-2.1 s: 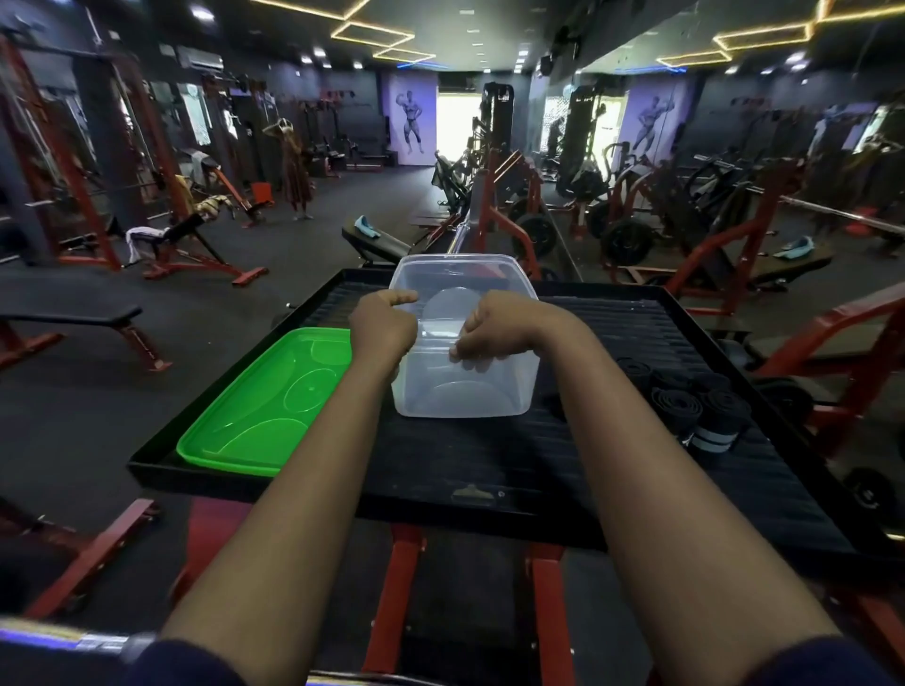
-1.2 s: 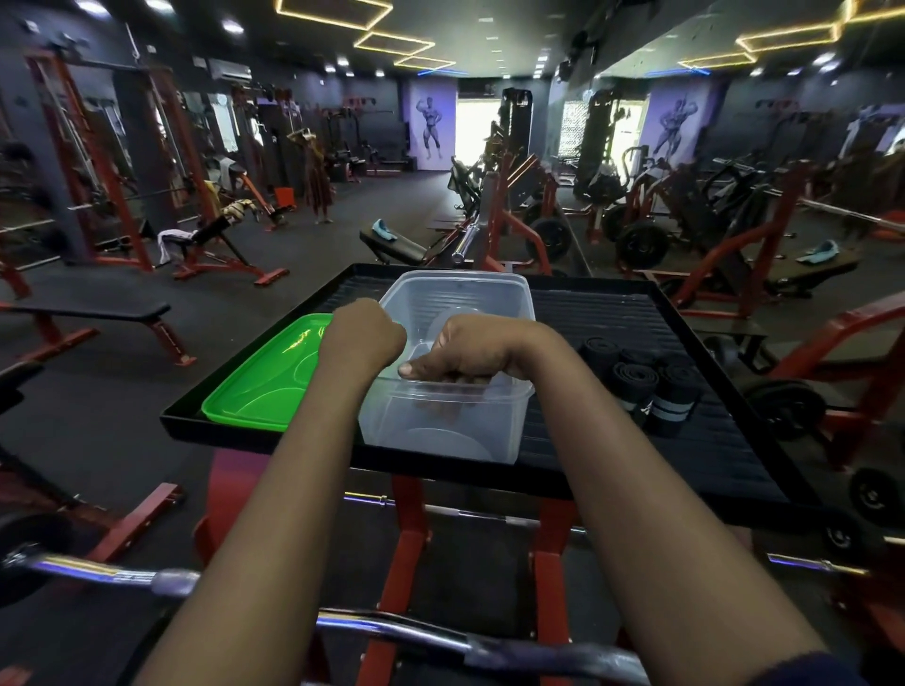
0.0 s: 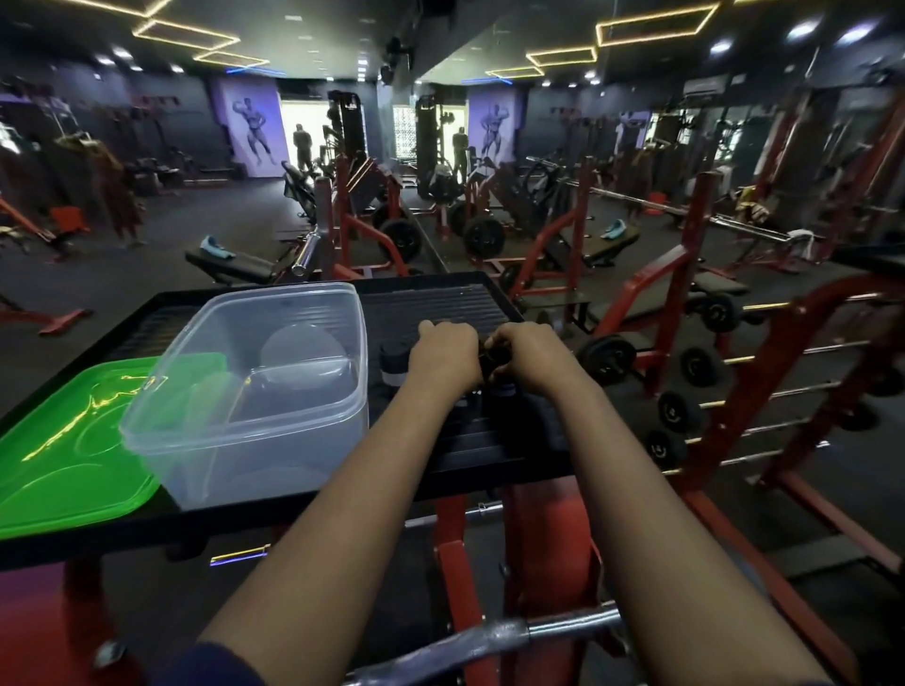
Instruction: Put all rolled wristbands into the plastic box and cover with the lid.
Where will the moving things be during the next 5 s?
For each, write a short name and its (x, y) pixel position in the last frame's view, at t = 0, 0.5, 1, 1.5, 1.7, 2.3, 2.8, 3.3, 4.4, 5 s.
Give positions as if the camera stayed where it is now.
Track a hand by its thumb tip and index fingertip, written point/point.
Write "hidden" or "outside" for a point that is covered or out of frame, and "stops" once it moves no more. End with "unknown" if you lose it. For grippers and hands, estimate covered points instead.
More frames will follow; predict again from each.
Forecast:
rolled black wristband: (464, 379) (459, 362) (303, 319) (262, 403) (271, 425) (276, 446) hidden hidden hidden hidden
rolled black wristband: (499, 368) (492, 353) (356, 311) (315, 390) (323, 414) (330, 435) hidden hidden hidden hidden
rolled black wristband: (397, 364) (397, 364) (397, 364) (397, 364) (397, 364) (397, 364) (397, 364) (390, 371) (310, 298) (265, 407)
rolled black wristband: (434, 358) (434, 358) (434, 358) (434, 358) (434, 358) (434, 358) (434, 358) (436, 367) (366, 279) (335, 384)
left hand: (480, 372)/(466, 364) (468, 370)/(473, 337) (331, 295)/(342, 267) (270, 419)/(287, 392) (291, 424)/(287, 413) (291, 394)/(310, 398) (398, 310)/(396, 313) (401, 364)/(397, 346) (338, 284)/(328, 277) (298, 402)/(300, 391)
right hand: (496, 381)/(489, 352) (481, 355)/(481, 340) (340, 287)/(350, 267) (291, 387)/(300, 372) (306, 406)/(317, 392) (314, 391)/(319, 387) (416, 320)/(414, 311) (419, 359)/(417, 334) (357, 271)/(369, 248) (324, 373)/(321, 364)

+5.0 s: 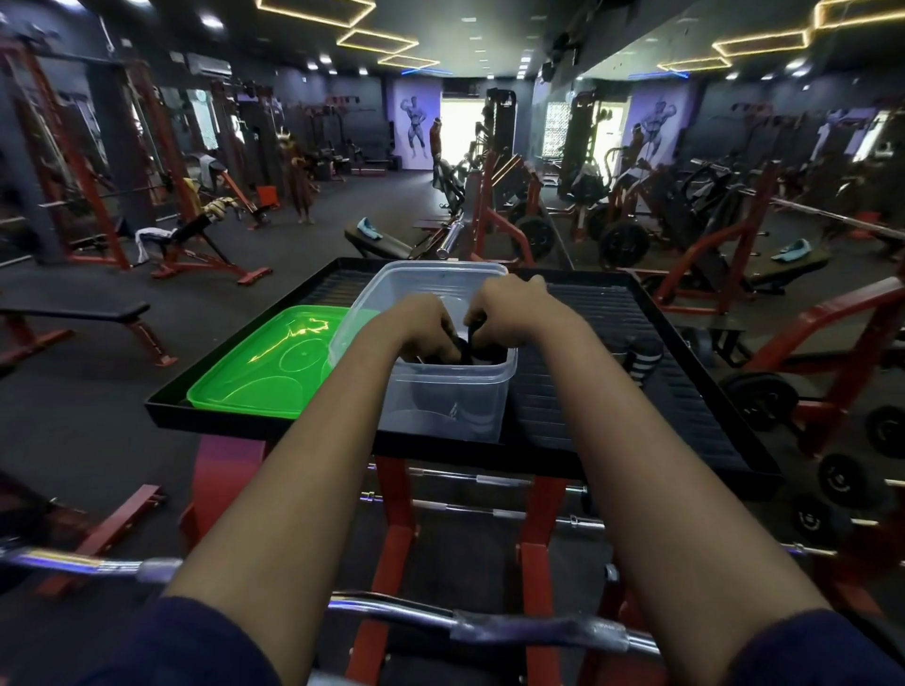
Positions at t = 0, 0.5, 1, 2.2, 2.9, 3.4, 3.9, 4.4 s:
rolled black wristband: (611, 352) (611, 352) (611, 352) (615, 340) (485, 248) (443, 342) (445, 344) (455, 345)
rolled black wristband: (642, 361) (642, 361) (642, 361) (647, 343) (520, 252) (487, 332) (488, 339) (484, 346)
left hand: (452, 361)/(453, 352) (455, 354)/(465, 345) (461, 315)/(468, 317) (611, 338)/(609, 329) (482, 259)/(488, 258) (454, 335)/(455, 326) (459, 333)/(460, 340) (414, 271)/(414, 286)
right hand: (478, 340)/(475, 331) (481, 342)/(471, 333) (496, 300)/(476, 301) (634, 335)/(646, 327) (511, 263)/(518, 238) (468, 323)/(484, 323) (491, 325)/(480, 327) (452, 262)/(446, 263)

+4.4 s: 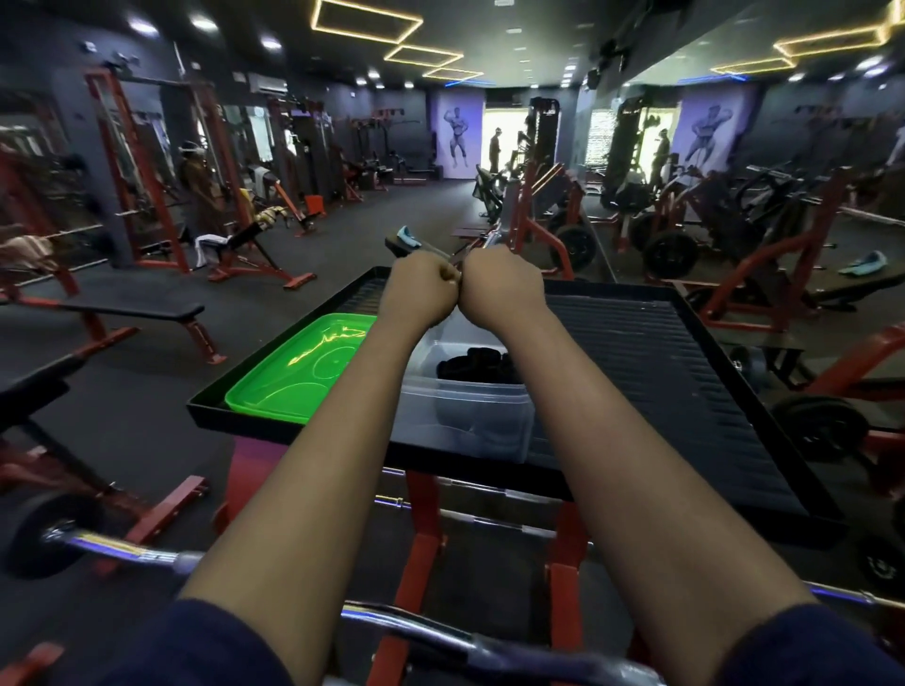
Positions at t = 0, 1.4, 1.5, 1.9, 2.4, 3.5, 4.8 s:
green plastic lid: (308, 368) (312, 358) (302, 352) (295, 245) (413, 285) (469, 319) (461, 330)
left hand: (442, 284)/(443, 299) (276, 393)/(266, 378) (269, 368)/(208, 350) (265, 309)/(265, 310) (390, 307)/(412, 277) (451, 314)/(412, 302) (448, 309)/(378, 319)
right hand: (481, 276)/(476, 276) (305, 387)/(302, 383) (293, 374)/(294, 377) (300, 330)/(296, 312) (448, 274)/(461, 264) (525, 298)/(558, 295) (493, 309)/(550, 317)

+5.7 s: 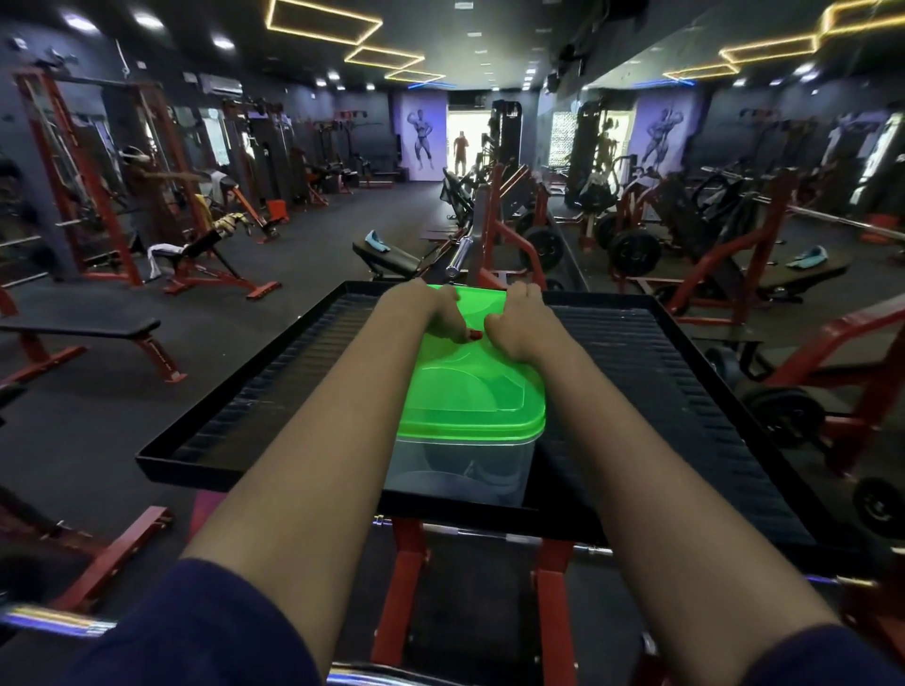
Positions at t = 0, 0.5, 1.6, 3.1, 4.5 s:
green plastic lid: (460, 362) (452, 365) (451, 379) (455, 387) (455, 369)
left hand: (468, 332)/(447, 284) (468, 308)/(458, 287) (395, 304)/(379, 310) (396, 295)/(385, 308) (489, 320)/(479, 300)
right hand: (490, 320)/(513, 293) (481, 304)/(497, 274) (400, 284)/(437, 287) (386, 293)/(424, 301) (506, 293)/(512, 288)

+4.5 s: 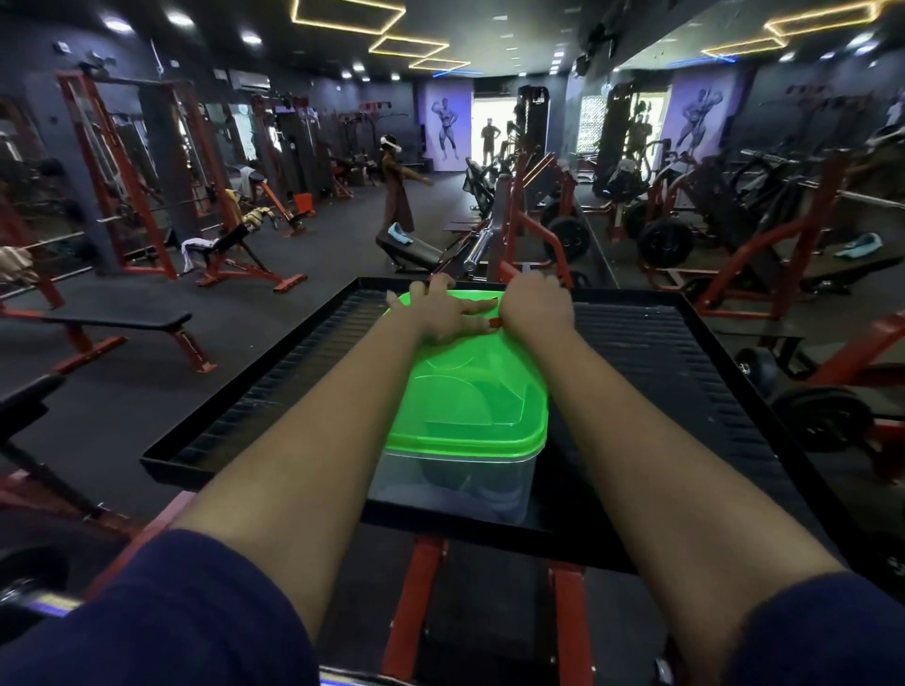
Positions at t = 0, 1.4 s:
left hand: (497, 322)/(487, 300) (391, 323)/(396, 315)
right hand: (516, 293)/(523, 287) (332, 445)/(413, 357)

